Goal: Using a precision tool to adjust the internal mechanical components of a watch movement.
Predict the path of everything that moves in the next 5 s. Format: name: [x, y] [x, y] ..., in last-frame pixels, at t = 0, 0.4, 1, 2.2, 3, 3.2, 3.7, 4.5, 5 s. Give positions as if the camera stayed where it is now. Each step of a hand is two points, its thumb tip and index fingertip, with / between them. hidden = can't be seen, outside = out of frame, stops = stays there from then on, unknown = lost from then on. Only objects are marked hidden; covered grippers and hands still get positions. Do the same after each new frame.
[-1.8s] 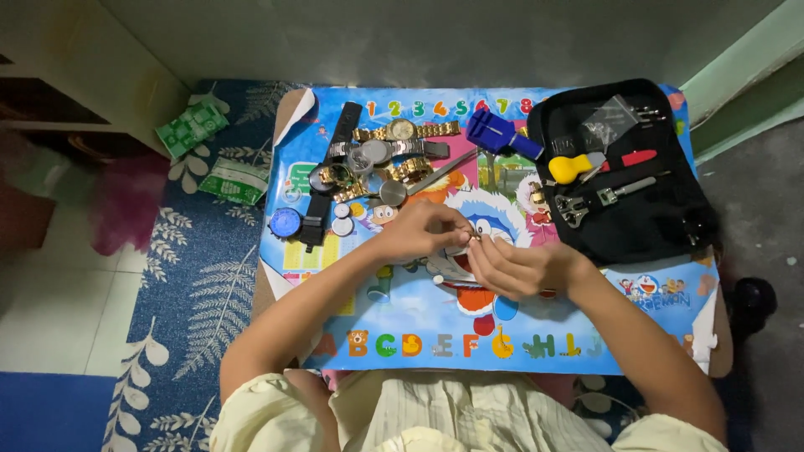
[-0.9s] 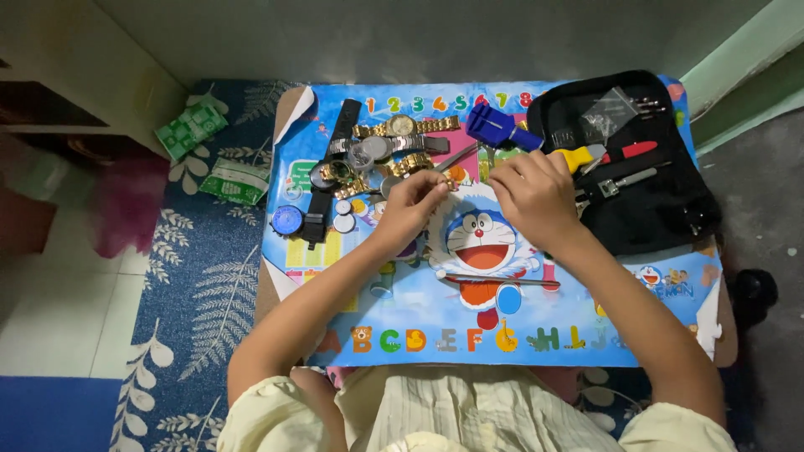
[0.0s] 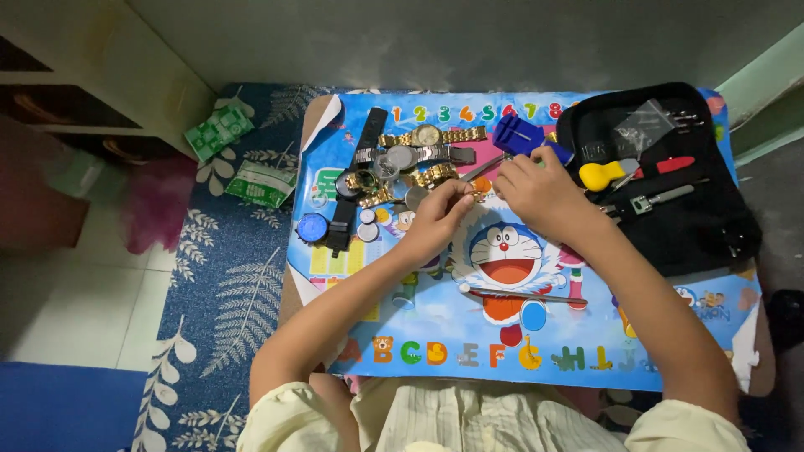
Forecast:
small gold watch band link piece: [476, 195] [479, 199] [483, 206] [490, 213] stops
left hand: [471, 194]/[475, 198] [475, 197]/[479, 201] [485, 208]/[485, 208] [490, 214]/[488, 214] [487, 213]/[485, 212] [484, 210]/[485, 209] [482, 207]/[488, 209] [482, 215]/[488, 210] [488, 218]/[487, 211]
right hand: [492, 185]/[504, 185] [517, 172]/[511, 173] [491, 204]/[488, 202] [493, 201]/[496, 205] [487, 221]/[490, 206] stops

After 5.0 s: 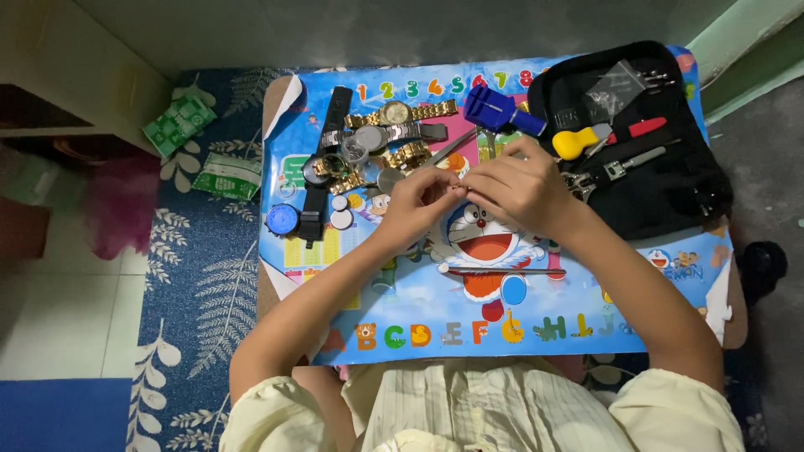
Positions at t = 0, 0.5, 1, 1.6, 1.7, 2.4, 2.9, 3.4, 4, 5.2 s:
small gold watch band link piece: [461, 187] [462, 205] [468, 208] [475, 212] [477, 210] [477, 209] [477, 208] [471, 203] [475, 207] [482, 220]
small metal watchmaker's hammer: [501, 270] [485, 300] [501, 284] [524, 218] [525, 218] [525, 225] [535, 216] [540, 223] [537, 224] [542, 230]
left hand: [463, 193]/[462, 186] [468, 202]/[465, 196] [467, 210]/[465, 200] [470, 219]/[464, 210] [471, 218]/[465, 209] [475, 220]/[463, 209] [472, 206]/[468, 202] [465, 200]/[471, 194] [471, 206]/[474, 201] [482, 249]/[473, 239]
right hand: [459, 191]/[461, 182] [457, 290]/[458, 263] [465, 281]/[470, 271] [503, 212]/[504, 207] [497, 212]/[499, 209] [491, 217]/[483, 211] [511, 208]/[509, 210] [498, 212]/[501, 212] [488, 217]/[496, 203] [479, 233]/[487, 228]

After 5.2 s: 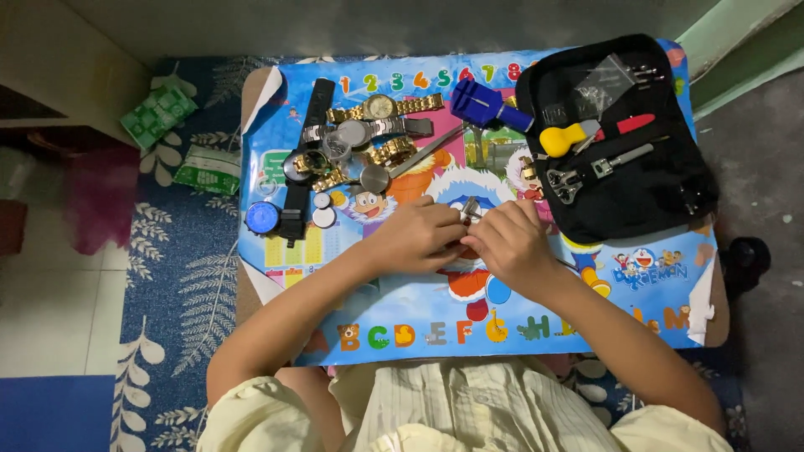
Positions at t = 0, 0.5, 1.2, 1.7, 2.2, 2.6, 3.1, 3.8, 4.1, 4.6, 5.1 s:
small gold watch band link piece: [466, 222] [464, 221] [453, 204] [462, 218] [458, 204] hidden hidden hidden [461, 215] stops
thin steel pin punch: [584, 144] [584, 144] [584, 144] [542, 173] [504, 198] [477, 216] [480, 238] [487, 242] [489, 238] [485, 224] [483, 218]
left hand: [465, 252]/[457, 242] [461, 235]/[456, 227] [451, 204]/[447, 202] [461, 221]/[453, 217] [458, 207]/[449, 206] [460, 222]/[451, 229] [455, 215]/[452, 209] [459, 219]/[453, 214] stops
right hand: [462, 236]/[471, 231] [468, 228]/[470, 227] [623, 142]/[611, 141] [584, 146]/[579, 145] [587, 132]/[596, 139] [506, 223]/[494, 224] [475, 231]/[469, 232] [474, 235]/[471, 216] [485, 230]/[475, 210] [486, 216]/[470, 211] [482, 217]/[475, 219]

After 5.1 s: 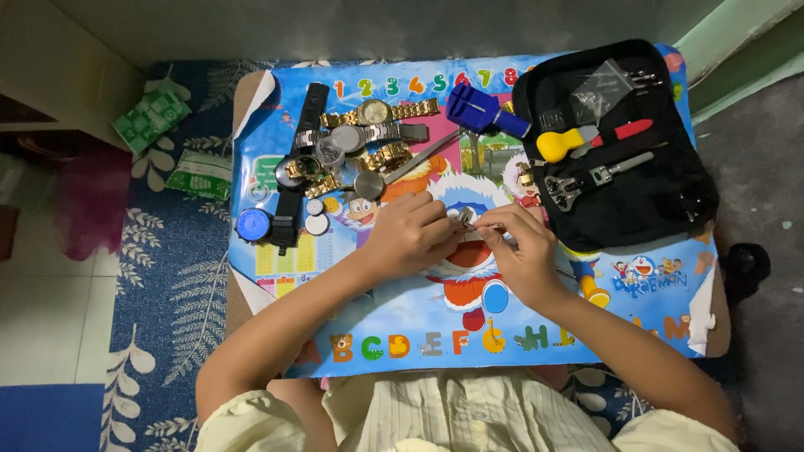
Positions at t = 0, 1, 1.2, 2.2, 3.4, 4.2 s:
thin steel pin punch: [484, 227] [484, 231] [483, 233] [484, 245] [491, 236] [501, 220]
right hand: [483, 226]/[476, 228] [471, 229]/[470, 232] [470, 230]/[469, 233] [466, 235]/[466, 239] [477, 220]/[482, 234] [475, 223]/[485, 227]

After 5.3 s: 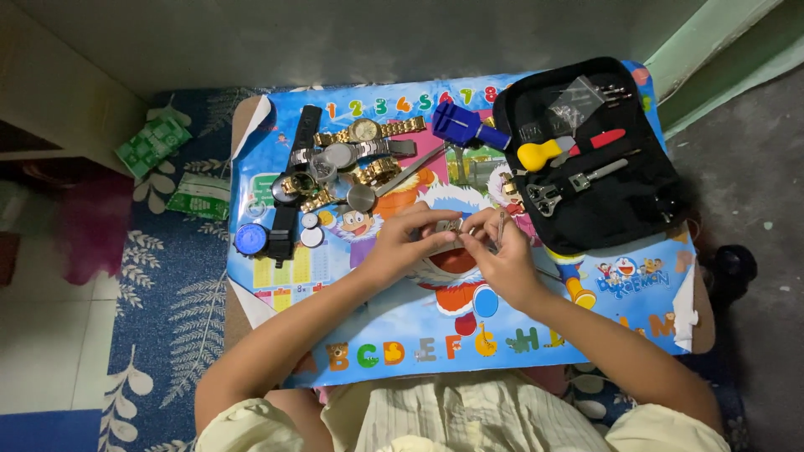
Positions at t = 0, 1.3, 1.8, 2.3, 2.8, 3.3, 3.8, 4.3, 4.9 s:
thin steel pin punch: [500, 227] [491, 234] [484, 237] [483, 238] [482, 239] [482, 243] [478, 241] [489, 240] [491, 239]
left hand: [454, 233]/[456, 212] [453, 237]/[452, 222] [451, 233]/[451, 219] [450, 230]/[452, 219] [456, 235]/[455, 225] [454, 233]/[451, 218] [447, 230]/[434, 230] [454, 237]/[435, 232] [456, 238]/[458, 220]
right hand: [465, 236]/[477, 238] [464, 233]/[477, 247] [463, 230]/[475, 247] [459, 233]/[475, 248] [459, 236]/[480, 256] [461, 232]/[485, 257] [458, 231]/[484, 257] [461, 234]/[490, 257] [464, 235]/[492, 258]

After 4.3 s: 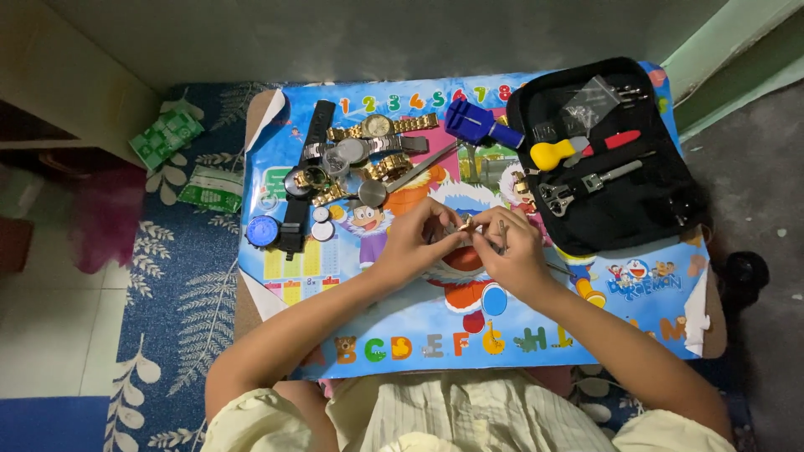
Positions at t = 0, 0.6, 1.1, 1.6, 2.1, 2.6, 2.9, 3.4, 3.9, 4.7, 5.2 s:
small gold watch band link piece: [466, 225] [464, 229] [463, 227] [454, 217] [457, 223] [460, 231] [464, 235] [471, 244] stops
thin steel pin punch: [500, 239] [502, 238] [501, 240] [494, 238] [480, 232] [477, 233] [481, 238] [486, 243] stops
left hand: [465, 235]/[446, 230] [468, 236]/[470, 218] [467, 232]/[471, 215] [454, 221]/[454, 207] [462, 222]/[463, 207] [468, 240]/[471, 219] [468, 242]/[472, 222] [473, 254]/[478, 234] stops
right hand: [473, 232]/[501, 256] [475, 234]/[503, 257] [475, 230]/[500, 255] [473, 230]/[496, 254] [494, 230]/[495, 265] [490, 230]/[482, 203] [505, 224]/[495, 234] [502, 239]/[482, 243] [491, 238]/[477, 244] stops

